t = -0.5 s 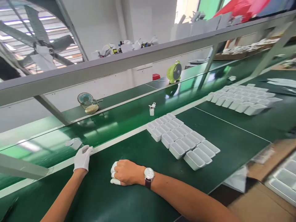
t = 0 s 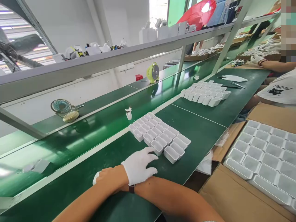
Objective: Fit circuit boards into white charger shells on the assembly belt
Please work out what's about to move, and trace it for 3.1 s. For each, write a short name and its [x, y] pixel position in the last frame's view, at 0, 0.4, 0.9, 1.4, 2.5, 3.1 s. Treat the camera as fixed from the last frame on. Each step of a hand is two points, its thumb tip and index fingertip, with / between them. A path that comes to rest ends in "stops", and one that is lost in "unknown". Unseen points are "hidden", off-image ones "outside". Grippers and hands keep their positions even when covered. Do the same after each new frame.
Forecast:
white charger shell: [157, 147] [151, 155] [89, 164] [93, 161] [93, 165] [95, 165]
left hand: [154, 169]/[158, 159] [150, 164]/[151, 163] [86, 163]/[79, 171] [91, 165]/[82, 154] [81, 162]/[81, 158] [91, 167]/[89, 159]

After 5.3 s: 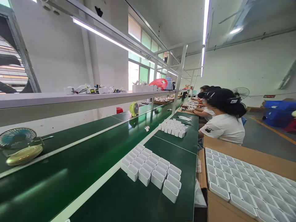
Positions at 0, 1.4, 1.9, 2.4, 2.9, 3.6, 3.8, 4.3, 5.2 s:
circuit board with white plug cap: [147, 128] [147, 128] [147, 128] [147, 128] [126, 143] [95, 156] [78, 210] outside outside

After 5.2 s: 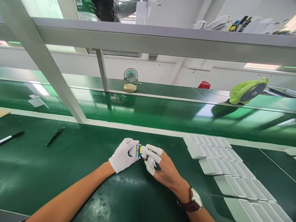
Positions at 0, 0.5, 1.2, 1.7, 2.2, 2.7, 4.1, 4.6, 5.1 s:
white charger shell: [135, 151] [135, 153] [135, 150] [130, 146] [130, 146] [130, 146] [133, 153] [133, 154] [140, 157]
circuit board with white plug cap: [143, 153] [138, 144] [140, 143] [138, 145] [131, 147] [133, 146] [136, 143] [135, 143] [133, 144]
left hand: [136, 155]/[138, 141] [136, 154]/[140, 143] [136, 154]/[137, 143] [136, 160]/[135, 137] [138, 164]/[139, 148] [137, 167]/[134, 138] [134, 155]/[137, 145] [134, 157]/[138, 145] [137, 160]/[140, 152]
right hand: [150, 159]/[146, 150] [149, 158]/[144, 148] [151, 159]/[146, 147] [150, 160]/[150, 147] [148, 164]/[148, 151] [149, 162]/[149, 150] [146, 161]/[144, 146] [146, 161]/[144, 146] [143, 164]/[147, 147]

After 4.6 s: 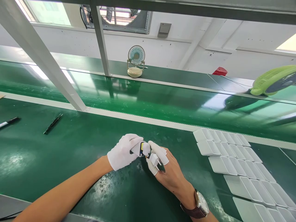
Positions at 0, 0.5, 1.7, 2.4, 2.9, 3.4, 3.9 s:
white charger shell: [137, 149] [145, 152] [138, 147] [138, 148] stops
circuit board with white plug cap: [145, 150] [141, 147] [134, 149] stops
left hand: [138, 151]/[143, 139] [140, 154]/[144, 146] [140, 153]/[139, 133] [134, 144]/[137, 141] stops
right hand: [151, 157]/[150, 141] [149, 161]/[154, 143] [142, 152]/[136, 145] [143, 153]/[140, 144] [140, 154]/[143, 150] [142, 153]/[144, 151] [141, 154]/[142, 146]

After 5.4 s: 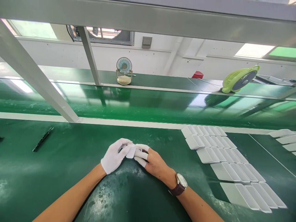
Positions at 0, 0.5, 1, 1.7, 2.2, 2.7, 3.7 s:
white charger shell: [134, 151] [142, 150] [151, 159] [135, 128] [137, 112] stops
circuit board with white plug cap: [131, 152] [145, 138] [148, 146] [126, 120] [125, 107] stops
white charger shell: [192, 143] [192, 143] [192, 143] [192, 143] [192, 143] [192, 142] [139, 136]
left hand: [129, 145]/[132, 144] [134, 152]/[131, 136] [139, 153]/[138, 140] [121, 122]/[117, 118] [132, 114]/[129, 111] [198, 152]/[197, 145] [137, 133]/[140, 126]
right hand: [137, 157]/[130, 154] [142, 147]/[139, 140] [144, 143]/[138, 144] [144, 153]/[140, 148] [141, 156]/[143, 154] [142, 154]/[139, 150] [145, 146]/[145, 143]

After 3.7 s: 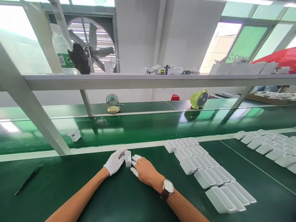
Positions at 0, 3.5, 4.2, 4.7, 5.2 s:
left hand: [125, 155]/[127, 148] [121, 176]/[122, 182] [124, 183]/[123, 182] [125, 176]/[124, 177] [121, 185]/[122, 183]
right hand: [133, 168]/[133, 165] [126, 192]/[126, 193] unknown

